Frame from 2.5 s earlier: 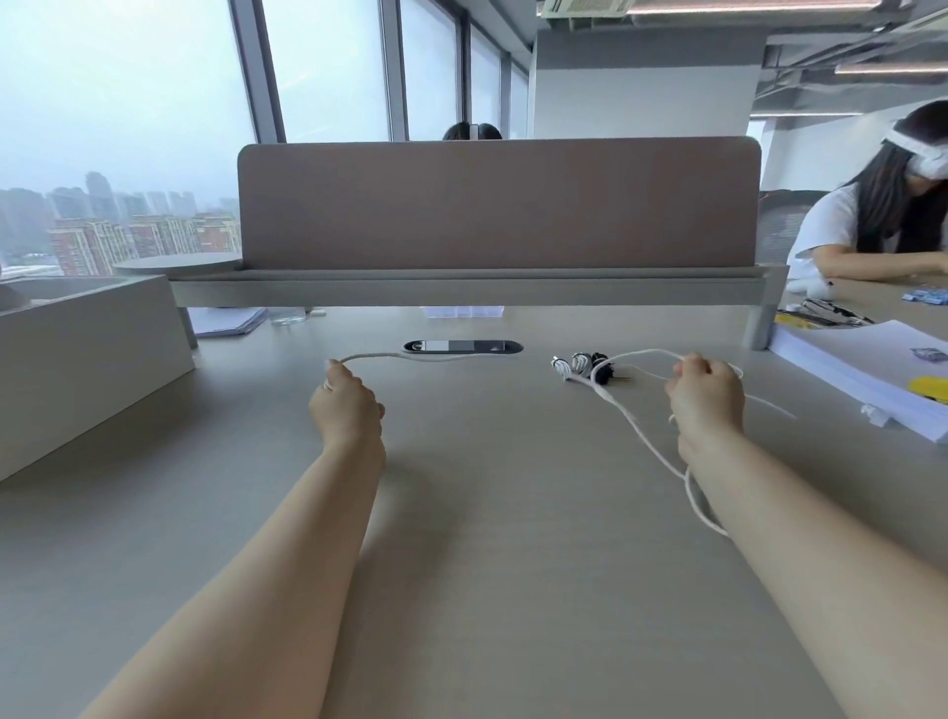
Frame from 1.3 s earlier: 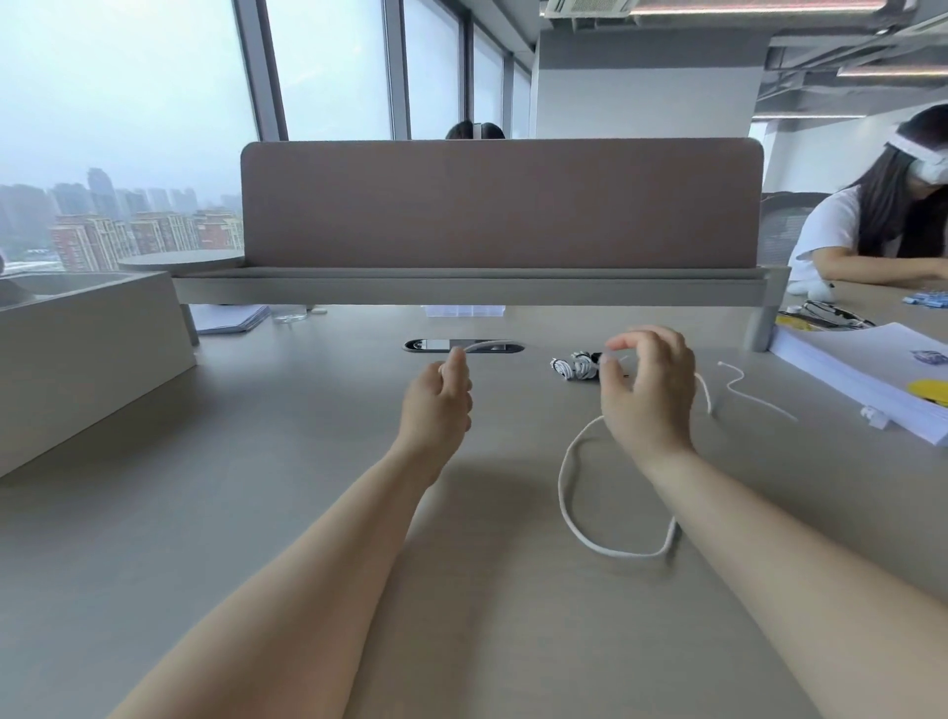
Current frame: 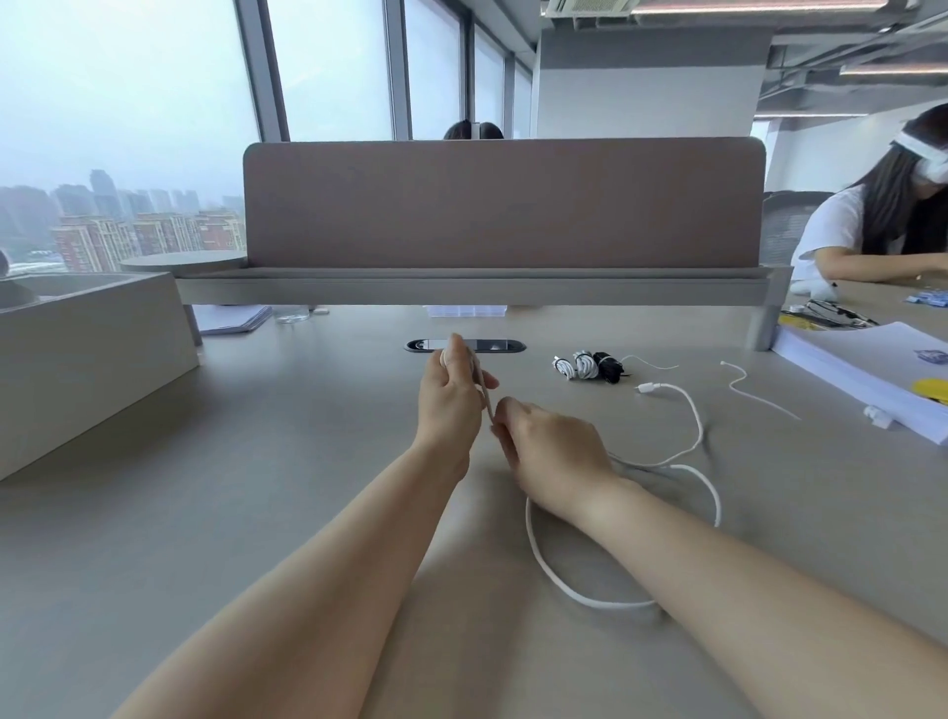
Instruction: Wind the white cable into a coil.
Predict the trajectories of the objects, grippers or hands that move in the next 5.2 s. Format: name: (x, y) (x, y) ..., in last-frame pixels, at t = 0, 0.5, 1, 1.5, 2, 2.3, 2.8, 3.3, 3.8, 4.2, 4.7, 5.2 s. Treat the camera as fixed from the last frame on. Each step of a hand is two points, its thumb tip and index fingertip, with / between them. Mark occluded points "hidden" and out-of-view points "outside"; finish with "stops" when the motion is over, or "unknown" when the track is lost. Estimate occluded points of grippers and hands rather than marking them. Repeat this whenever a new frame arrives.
white cable: (541, 560) (520, 561) (548, 521) (543, 539) (533, 558) (524, 555) (555, 468) (555, 470) (523, 493) (485, 423) (473, 435) (537, 433)
left hand: (452, 333)/(476, 362) (482, 356)/(478, 393) (522, 374)/(515, 427) (472, 342)/(478, 384) (461, 336)/(476, 376) (466, 348)/(462, 390) (527, 384)/(518, 419) (558, 386)/(531, 419) (482, 351)/(486, 393) (451, 339)/(470, 372) (435, 339)/(442, 377) (523, 375)/(511, 413)
right hand: (496, 415)/(499, 416) (477, 429)/(493, 437) (521, 390)/(552, 403) (510, 399)/(513, 428) (487, 426)/(484, 418) (474, 437)/(484, 443) (526, 373)/(537, 387) (540, 363)/(549, 376) (509, 399)/(510, 429) (489, 428)/(498, 438) (476, 436)/(491, 440) (514, 377)/(540, 399)

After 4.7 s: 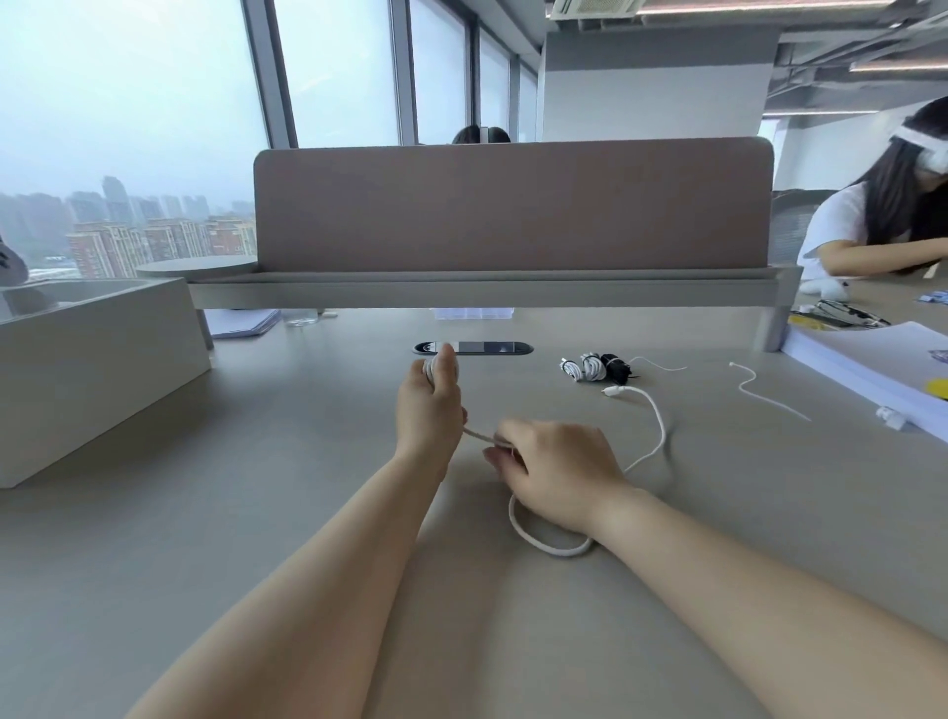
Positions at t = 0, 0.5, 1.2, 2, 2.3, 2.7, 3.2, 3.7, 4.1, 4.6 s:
white cable: (481, 437) (546, 436) (518, 374) (464, 438) (490, 404) (524, 405) (535, 394) (484, 388) (463, 373) (513, 413)
left hand: (444, 342)/(451, 380) (531, 378)/(519, 416) (493, 349)/(493, 387) (422, 342)/(439, 378) (459, 359)/(460, 398) (525, 392)/(507, 434) (546, 374)/(524, 411) (462, 342)/(477, 388) (446, 342)/(463, 380) (527, 387)/(503, 421)
right hand: (485, 438)/(500, 442) (523, 380)/(548, 401) (523, 386)/(526, 422) (486, 460)/(484, 461) (502, 405)/(506, 421) (547, 374)/(548, 372) (554, 365)/(548, 375) (495, 417)/(498, 420) (484, 435)/(479, 427) (518, 388)/(546, 406)

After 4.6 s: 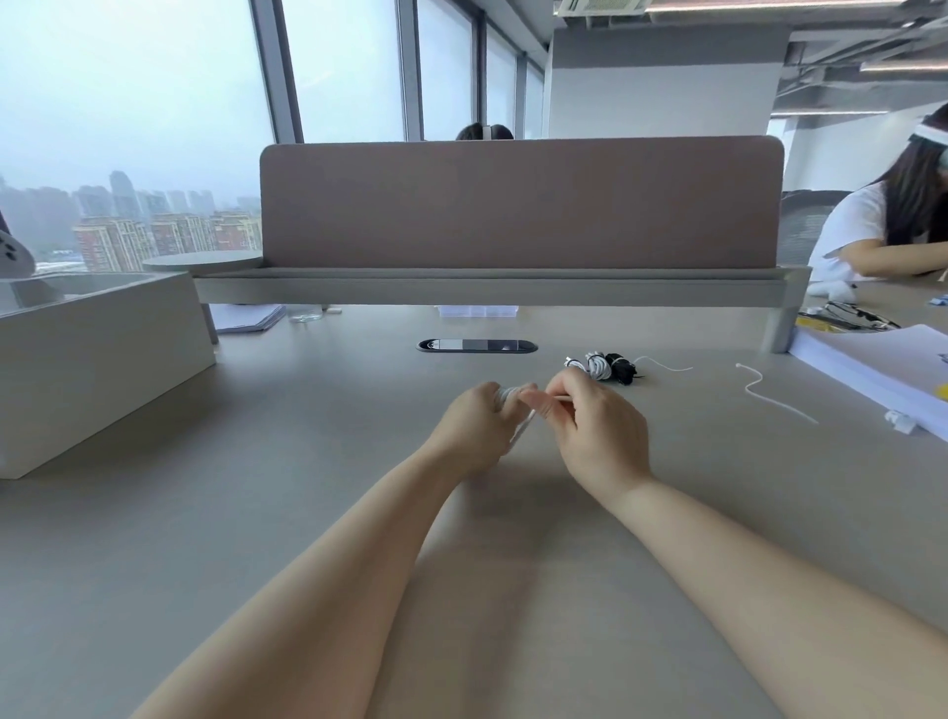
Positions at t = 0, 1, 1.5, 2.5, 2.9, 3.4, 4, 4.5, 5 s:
white cable: (517, 411) (496, 373) (467, 370) (515, 403) (493, 390) (475, 383) (490, 396) (515, 430) (527, 417)
left hand: (531, 385)/(507, 418) (481, 344)/(487, 388) (451, 335)/(466, 376) (546, 380)/(530, 424) (508, 359)/(501, 398) (492, 353)/(488, 391) (522, 377)/(511, 400) (536, 363)/(533, 427) (524, 351)/(525, 432)
right hand: (522, 386)/(550, 404) (522, 395)/(520, 400) (500, 437)/(507, 445) (532, 392)/(547, 401) (542, 384)/(547, 387) (516, 424)/(496, 415) (513, 410)/(526, 406) (505, 422)/(523, 390) (502, 431)/(490, 407)

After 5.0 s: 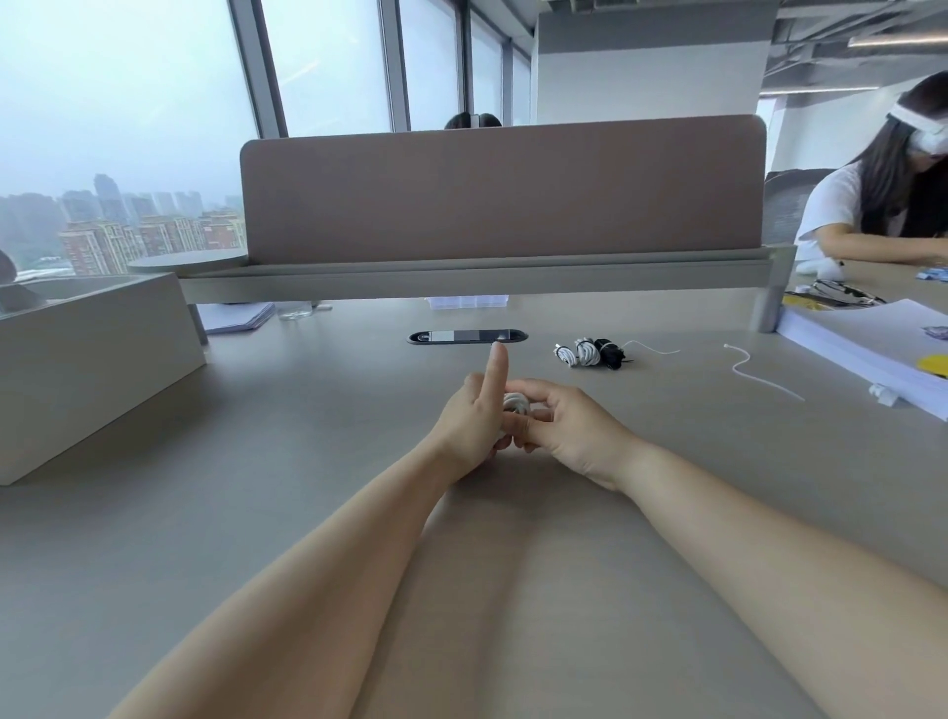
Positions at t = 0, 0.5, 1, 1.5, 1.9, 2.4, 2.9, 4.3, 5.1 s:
white cable: (514, 405) (520, 410) (527, 397) (567, 368) (577, 356) (551, 376) (537, 385) (474, 360) (495, 368)
thin white cable tie: (755, 378) (755, 378) (755, 378) (755, 378) (756, 351) (569, 338) (493, 380) (520, 368) (510, 365)
left hand: (509, 339)/(513, 419) (543, 450)/(522, 425) (550, 422)/(541, 410) (567, 389)/(563, 387) (575, 375)/(569, 375) (576, 409)/(547, 397) (566, 423)/(569, 435) (504, 395)/(484, 389) (514, 404)/(503, 398)
right hand: (490, 419)/(478, 396) (510, 411)/(499, 404) (510, 406)/(504, 389) (688, 366)/(719, 357) (729, 378)/(736, 372) (586, 358)/(586, 346) (536, 398)/(520, 361) (531, 356)/(540, 361) (520, 362)/(510, 351)

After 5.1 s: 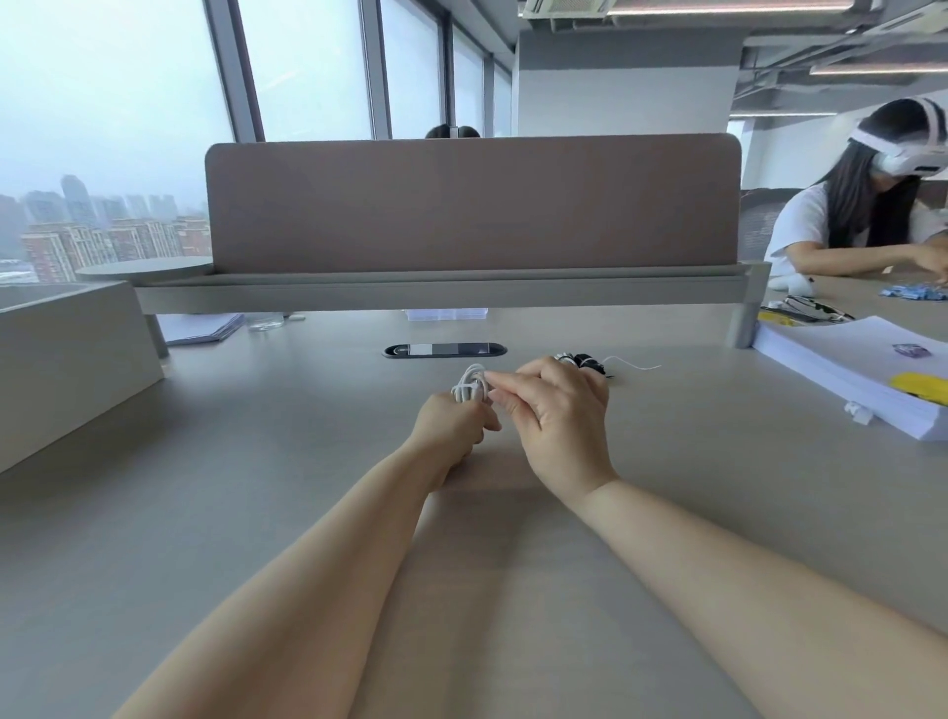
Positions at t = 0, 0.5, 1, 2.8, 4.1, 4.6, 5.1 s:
thin white cable tie: (484, 388) (486, 394) (485, 397) hidden (512, 388) (512, 392) (498, 397)
left hand: (492, 425)/(479, 419) (492, 423)/(485, 421) (494, 418)/(498, 426) (489, 415)/(480, 411) (502, 424)/(502, 415) (476, 337)/(513, 382) (486, 345)/(497, 382)
right hand: (497, 382)/(487, 370) (494, 386)/(499, 394) (490, 388)/(495, 394) (482, 392)/(479, 383) (531, 387)/(536, 399) (527, 393)/(539, 400) (501, 398)/(505, 408)

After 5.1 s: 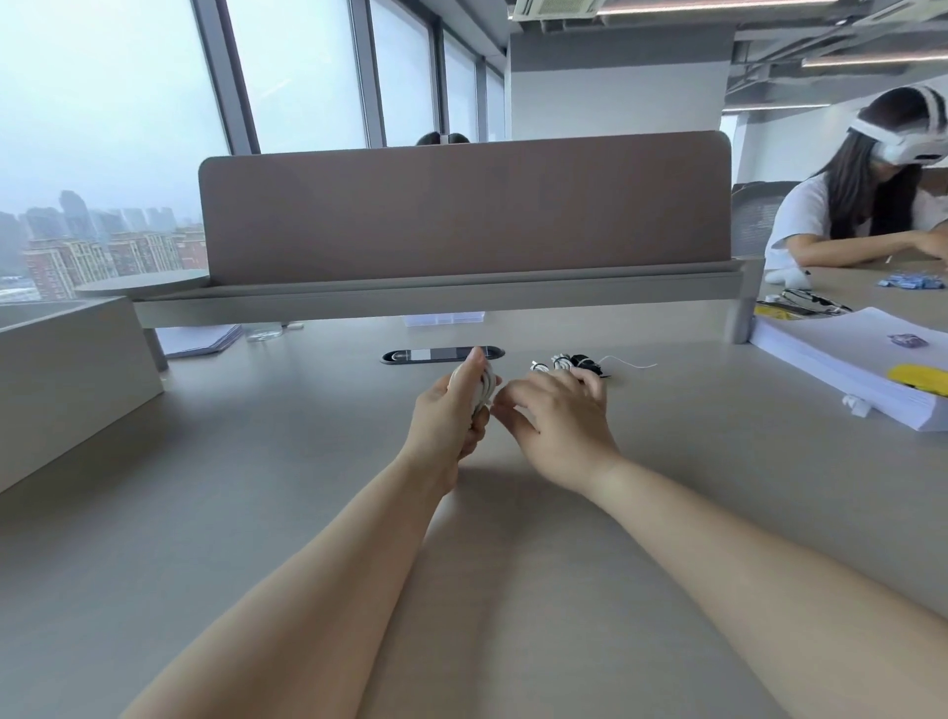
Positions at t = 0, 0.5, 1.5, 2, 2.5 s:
white cable: (484, 388) (506, 396) (518, 359) (613, 334) (598, 360)
thin white cable tie: (493, 402) (524, 389) (527, 371) (608, 352) hidden
left hand: (480, 350)/(493, 387) (502, 349)/(533, 399) (524, 363)/(532, 376) (542, 369)/(519, 361) (525, 376)/(526, 358)
right hand: (497, 402)/(502, 412) (531, 406)/(528, 422) (526, 379)/(539, 374) (623, 336)/(632, 339) (601, 363)/(602, 351)

